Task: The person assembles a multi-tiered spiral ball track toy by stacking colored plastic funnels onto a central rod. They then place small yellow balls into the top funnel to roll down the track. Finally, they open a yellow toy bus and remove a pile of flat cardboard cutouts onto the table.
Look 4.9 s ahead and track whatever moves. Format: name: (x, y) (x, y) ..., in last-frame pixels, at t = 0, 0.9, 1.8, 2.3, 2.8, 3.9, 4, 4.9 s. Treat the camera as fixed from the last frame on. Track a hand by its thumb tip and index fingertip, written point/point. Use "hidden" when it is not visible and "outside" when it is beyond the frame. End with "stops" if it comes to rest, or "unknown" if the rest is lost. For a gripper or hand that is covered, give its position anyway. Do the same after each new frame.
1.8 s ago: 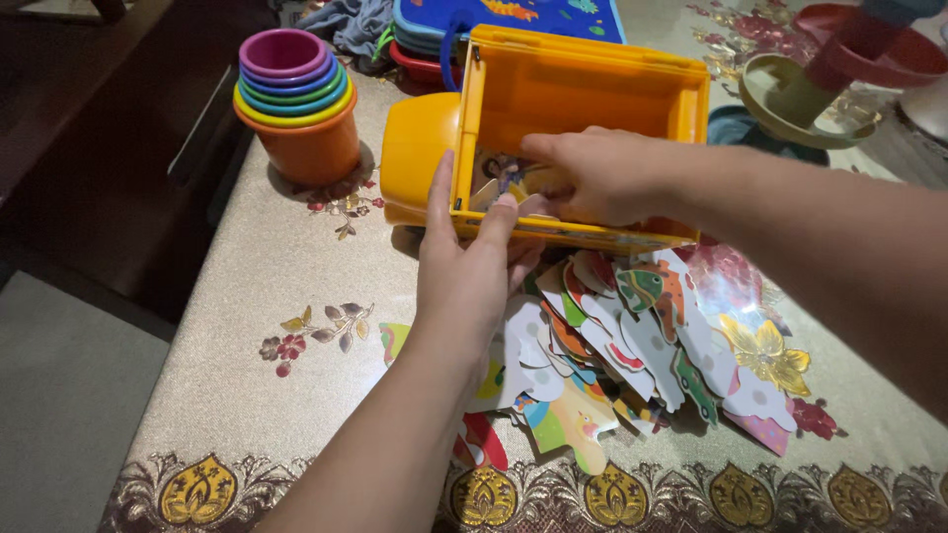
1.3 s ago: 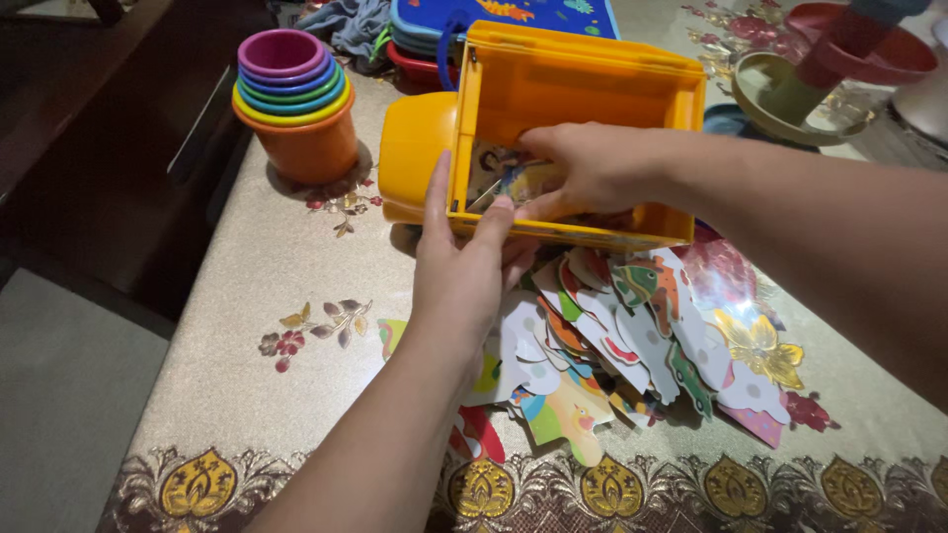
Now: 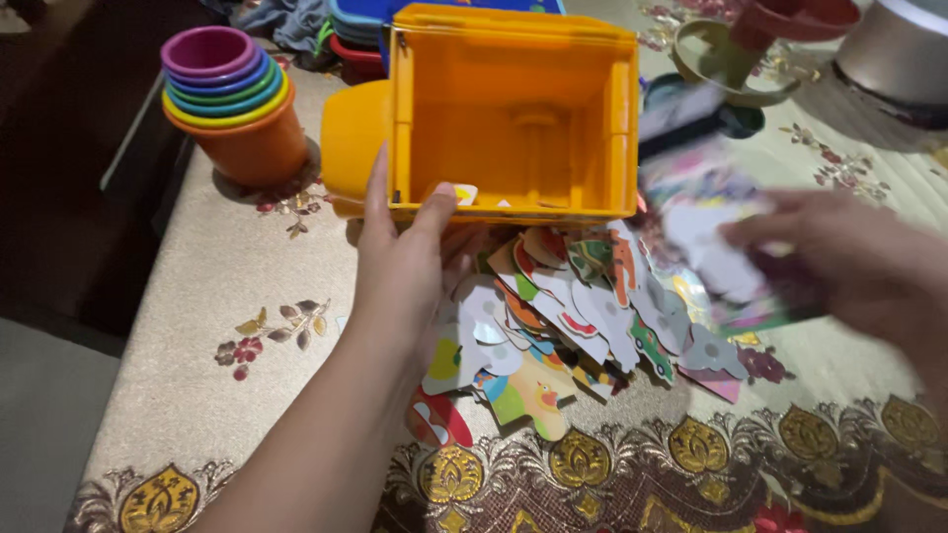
yellow toy bus: (486, 118) (497, 121) (514, 110) (509, 111) (500, 110) (478, 156) stops
bunch of picture card and white cutouts: (718, 237) (638, 295) stops
purple and yellow patterned cutout: hidden hidden hidden hidden hidden (482, 284) (482, 284) (484, 314)
left hand: (447, 192)/(391, 153) (446, 190)/(391, 151) (396, 178)/(400, 151) (417, 186)/(405, 149) (416, 197)/(400, 158) (381, 202)/(377, 196) (355, 260)/(351, 241) (336, 424)/(346, 399)
right hand: (721, 221)/(717, 216) (468, 194)/(478, 184) (506, 234)/(488, 205) (528, 264)/(504, 228) (469, 190)/(521, 230) (563, 278)/(548, 230) (559, 281)/(550, 241) (537, 286)/(539, 265)

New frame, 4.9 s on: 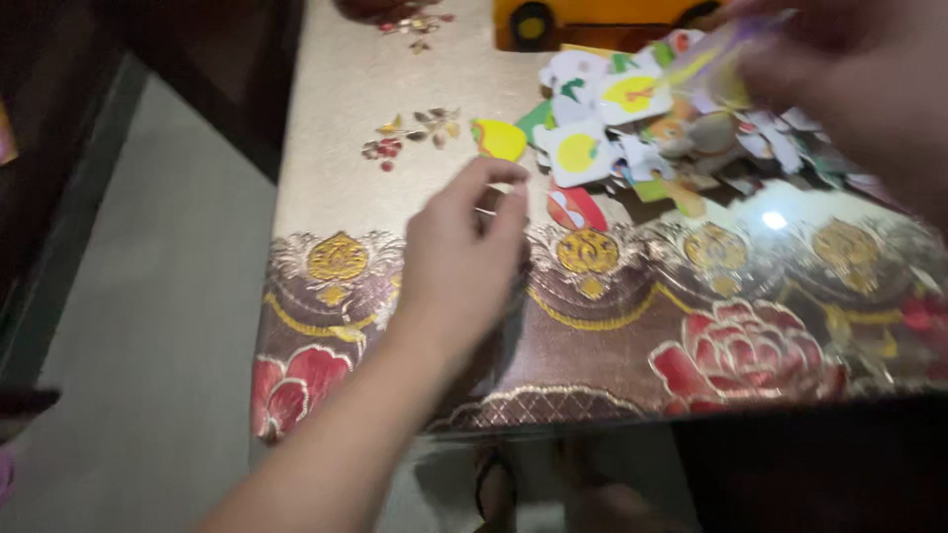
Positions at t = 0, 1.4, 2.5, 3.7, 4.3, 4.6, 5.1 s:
pile of cardboard cutouts: (681, 130) (681, 130) (728, 97) outside outside stops
bunch of picture card and white cutouts: (826, 111) (826, 111) (812, 97) outside outside stops
purple and yellow patterned cutout: (718, 52) (397, 131) (436, 93) (714, 122) (770, 130) (774, 120) (774, 120)
yellow half-egg cutout: (501, 139) (483, 133) (481, 105) (763, 143) (821, 147) stops
left hand: (522, 188)/(522, 176) (413, 206)/(401, 153) (497, 174)/(468, 105) (772, 216)/(759, 139) (857, 210)/(836, 136) outside/(924, 98) outside
right hand: (733, 73)/(733, 54) (482, 173)/(468, 117) (536, 160)/(527, 93) (856, 200)/(860, 138) outside outside outside

